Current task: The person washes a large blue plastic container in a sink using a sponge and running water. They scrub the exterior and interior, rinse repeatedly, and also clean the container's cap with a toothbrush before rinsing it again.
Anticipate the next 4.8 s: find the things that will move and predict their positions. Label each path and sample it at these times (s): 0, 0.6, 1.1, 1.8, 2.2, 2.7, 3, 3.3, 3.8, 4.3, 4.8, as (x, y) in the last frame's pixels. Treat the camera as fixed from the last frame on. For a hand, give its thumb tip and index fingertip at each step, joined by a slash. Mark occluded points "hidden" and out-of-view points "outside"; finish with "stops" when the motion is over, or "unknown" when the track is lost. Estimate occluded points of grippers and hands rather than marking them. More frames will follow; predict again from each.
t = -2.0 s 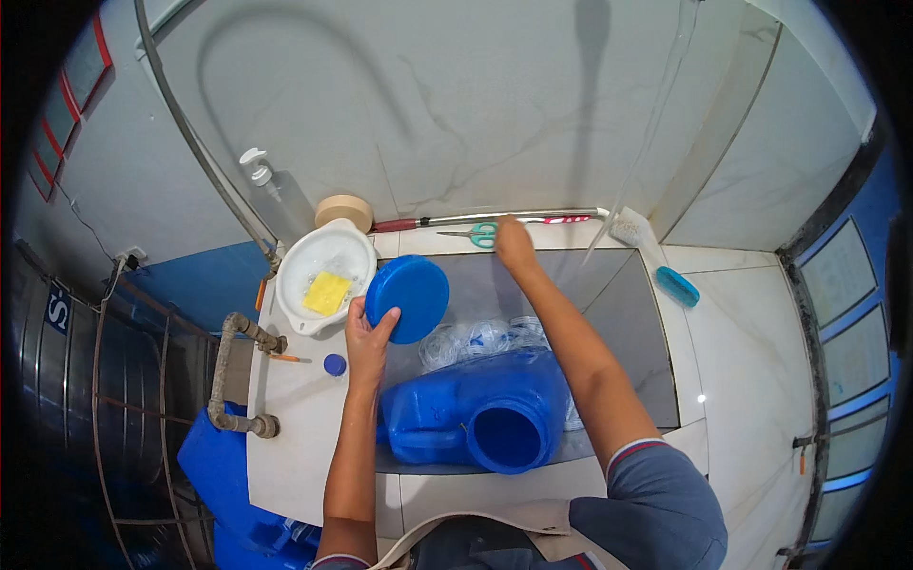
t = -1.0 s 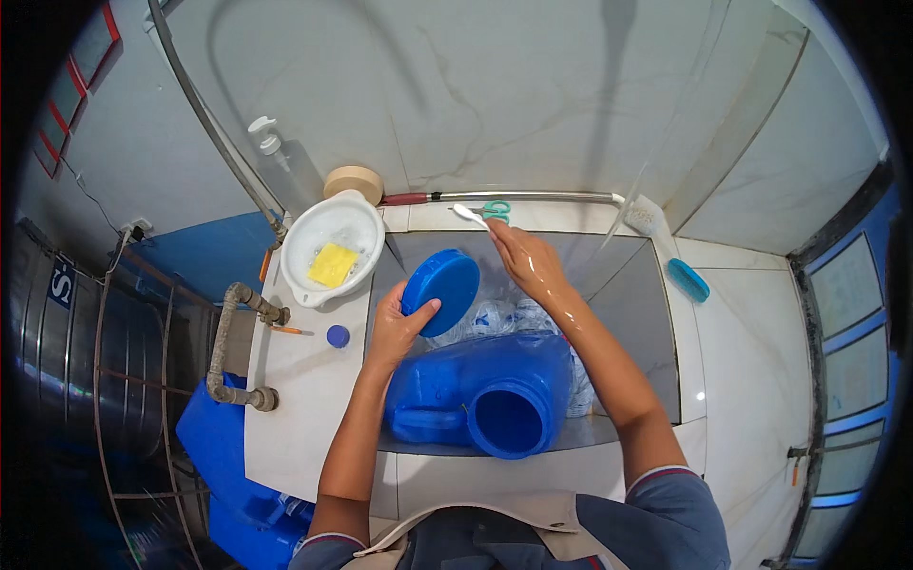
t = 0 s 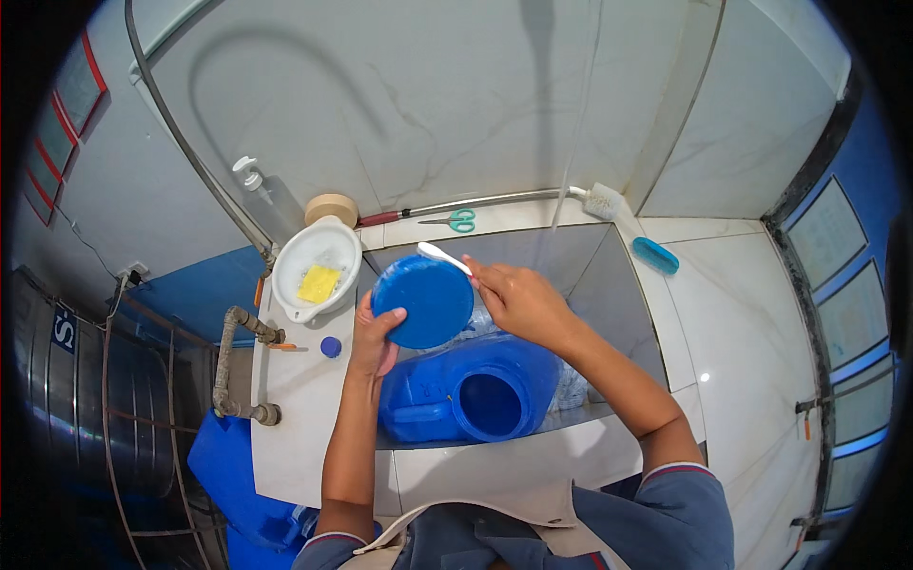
round blue plastic lid: (422, 301) (418, 260) (419, 263) (416, 269) (442, 281) (442, 288) (431, 293) (403, 304) (381, 338) (334, 366) (318, 369)
red and white toothbrush: (468, 271) (478, 266) (476, 279) (476, 309) (465, 294) (488, 275) (471, 287) (450, 274) (450, 218) stops
yellow sponge: (318, 285) (318, 285) (318, 285) (318, 285) (318, 285) (318, 285) (318, 285) (318, 285) (318, 285) (314, 291) (494, 311)
left hand: (405, 310)/(399, 278) (386, 271)/(396, 258) (391, 270)/(395, 263) (367, 272)/(404, 250) (401, 297)/(439, 268) (449, 321)/(445, 305) (435, 333)/(434, 323) (410, 347)/(410, 331) (365, 335)/(368, 326) (308, 371)/(316, 365) (421, 416)/(413, 386)
right hand: (482, 286)/(471, 260) (476, 294)/(471, 262) (476, 309)/(468, 277) (481, 317)/(484, 310) (476, 305)/(482, 303) (488, 291)/(492, 286) (478, 298)/(482, 293) (461, 283)/(463, 282) (423, 230)/(416, 218) (322, 301)/(319, 283) (496, 304)/(495, 303)

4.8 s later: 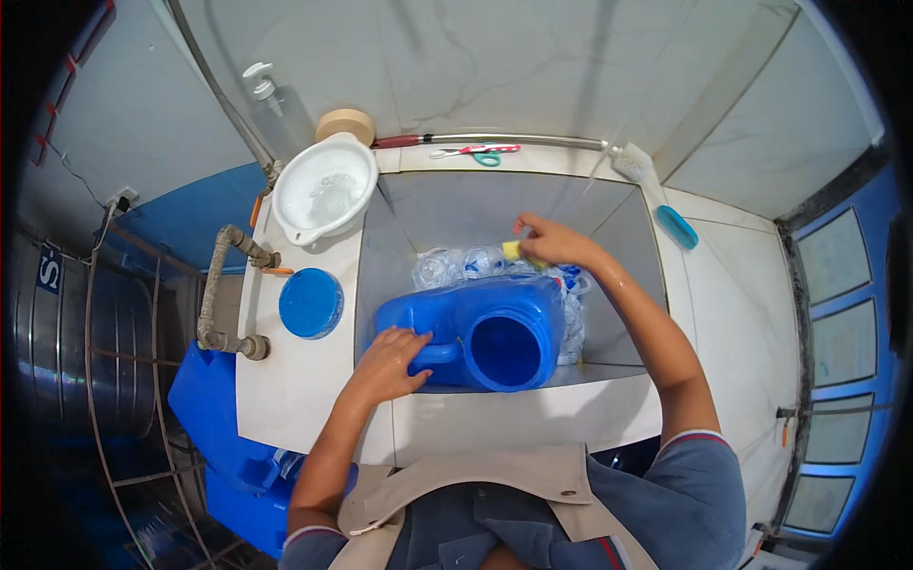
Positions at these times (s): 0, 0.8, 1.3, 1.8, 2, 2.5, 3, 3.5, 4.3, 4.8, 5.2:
yellow sponge: (519, 252) (554, 200) (481, 330) (463, 343) (503, 220) (493, 189) (516, 221) (530, 185) (571, 261) (558, 244) (620, 201)
large blue plastic container: (469, 333) (496, 285) (472, 286) (452, 301) (474, 297) (485, 296) (478, 277) (494, 290) (479, 294) (503, 269) (526, 266)
left hand: (424, 357)/(419, 323) (481, 280)/(462, 270) (423, 266)/(411, 283) (386, 284)/(384, 304) (403, 276)/(401, 299) (426, 278)/(424, 295) (444, 239)/(431, 214) (467, 254)/(448, 232) (471, 264)/(460, 236) (477, 228)/(468, 209) (546, 243)/(512, 228)
right hand: (519, 245)/(517, 245) (555, 206)/(554, 201) (478, 336)/(468, 316) (467, 338)/(461, 325) (501, 245)/(502, 239) (502, 202)/(493, 196) (512, 238)/(515, 226) (505, 199)/(509, 196) (557, 257)/(553, 259) (549, 262)/(551, 236) (615, 211)/(611, 208)

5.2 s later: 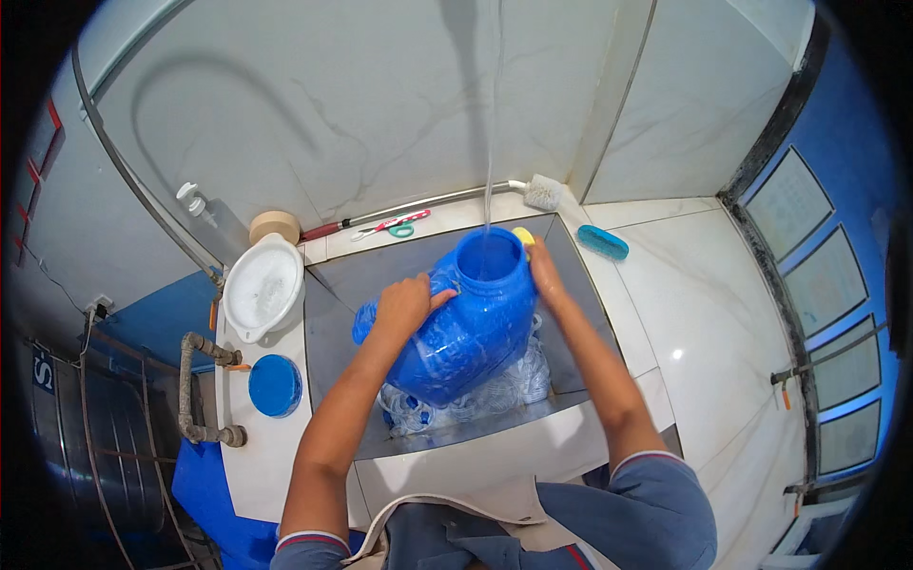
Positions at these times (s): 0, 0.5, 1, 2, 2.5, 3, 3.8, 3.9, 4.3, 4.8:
yellow sponge: (524, 238) (476, 249) hidden hidden hidden hidden (620, 298) stops
large blue plastic container: (458, 321) (462, 330) (469, 394) (459, 422) (451, 406) (450, 393) (460, 336) (456, 331) (447, 332) (436, 336)
left hand: (460, 298)/(428, 291) (463, 315)/(451, 318) (485, 419)/(476, 404) (468, 498)/(465, 496) (474, 433)/(470, 426) (465, 418)/(461, 409) (435, 321)/(417, 307) (429, 313)/(410, 305) (413, 312)/(399, 319) (397, 318)/(384, 326)
right hand: (525, 247)/(523, 245) (490, 255)/(490, 241) unknown

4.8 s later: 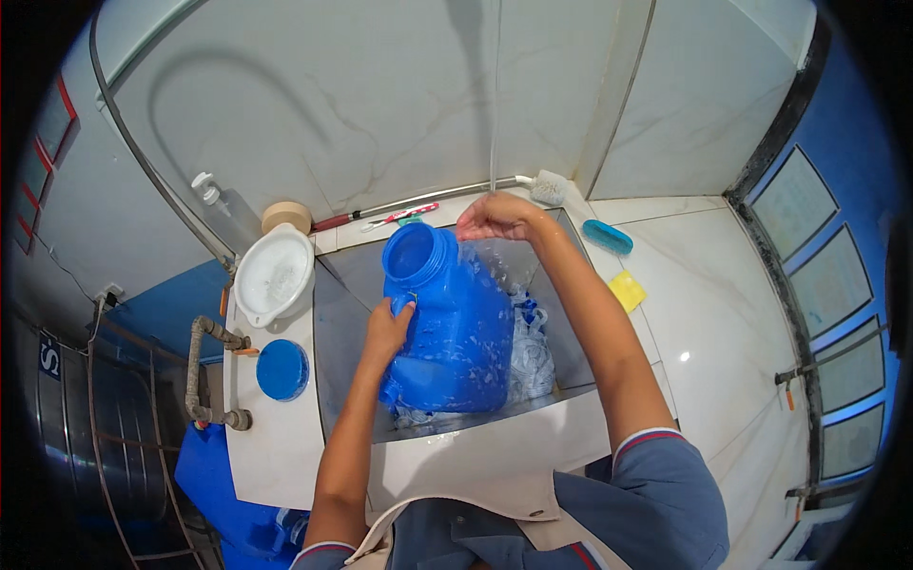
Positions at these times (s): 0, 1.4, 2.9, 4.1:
large blue plastic container: (448, 325) (496, 303) (455, 309) (493, 298)
left hand: (411, 305)/(398, 313) (513, 255)/(514, 236) (426, 285)/(410, 279) (507, 259)/(492, 242)
right hand: (471, 221)/(461, 223) (484, 206)/(476, 211) (484, 211)/(477, 220) (488, 209)/(486, 213)

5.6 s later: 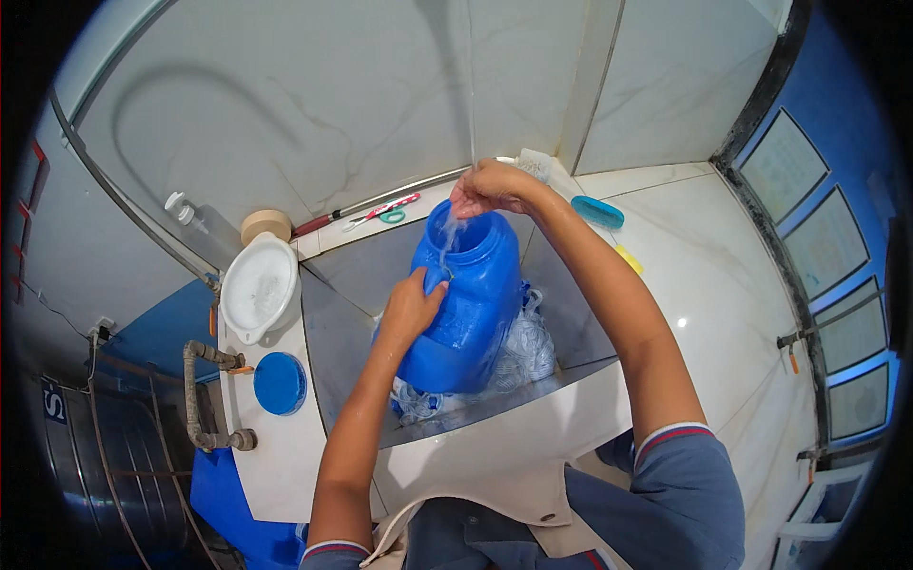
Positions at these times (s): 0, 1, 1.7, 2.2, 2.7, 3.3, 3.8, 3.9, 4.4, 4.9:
large blue plastic container: (456, 301) (485, 302) (437, 319) (473, 292) (461, 299) (416, 285) (353, 273) (329, 247) (341, 249) (403, 285)
left hand: (447, 283)/(431, 276) (487, 288)/(472, 265) (378, 299)/(361, 305) (462, 233)/(449, 235) (463, 242)/(447, 265) (346, 355)/(359, 358) (236, 397)/(262, 374) (210, 393)/(236, 367) (224, 398)/(245, 377) (185, 323)/(192, 269)
right hand: (464, 187)/(458, 198) (468, 187)/(466, 195) (465, 202)/(459, 214) (464, 192)/(457, 200) (469, 237)/(462, 221) (432, 217)/(420, 179) (425, 136)/(451, 133) (426, 112)/(452, 113) (407, 113)/(437, 117) (483, 258)/(480, 245)

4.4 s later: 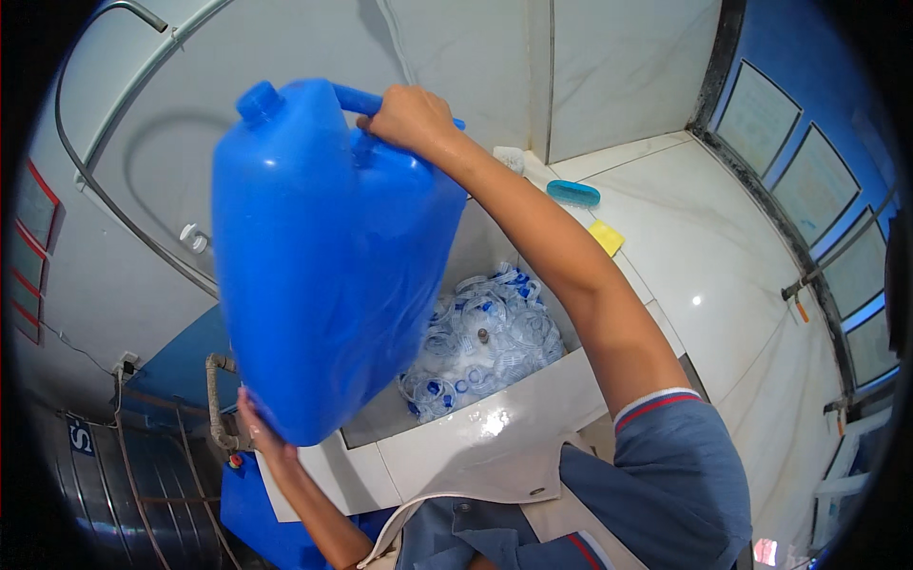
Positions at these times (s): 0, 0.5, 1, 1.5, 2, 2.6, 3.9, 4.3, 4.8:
large blue plastic container: (331, 252) (385, 275) (427, 223) (442, 295) (465, 288) (460, 290) (463, 284) (439, 300) (440, 302)
left hand: (241, 397)/(261, 379) (205, 303)/(209, 271) (380, 96)/(348, 74) (377, 244)/(358, 229) (456, 277)/(442, 262) (455, 283)/(436, 271) (457, 237)/(439, 236) (410, 290)/(402, 296) (407, 288)/(403, 298)
right hand: (368, 132)/(395, 131) (462, 250)/(461, 241) (462, 252)/(445, 250) (486, 234)/(487, 208) (457, 220)/(444, 217) (460, 200)/(463, 207) (440, 183)/(438, 190) (446, 183)/(447, 193) (438, 179)/(435, 188)

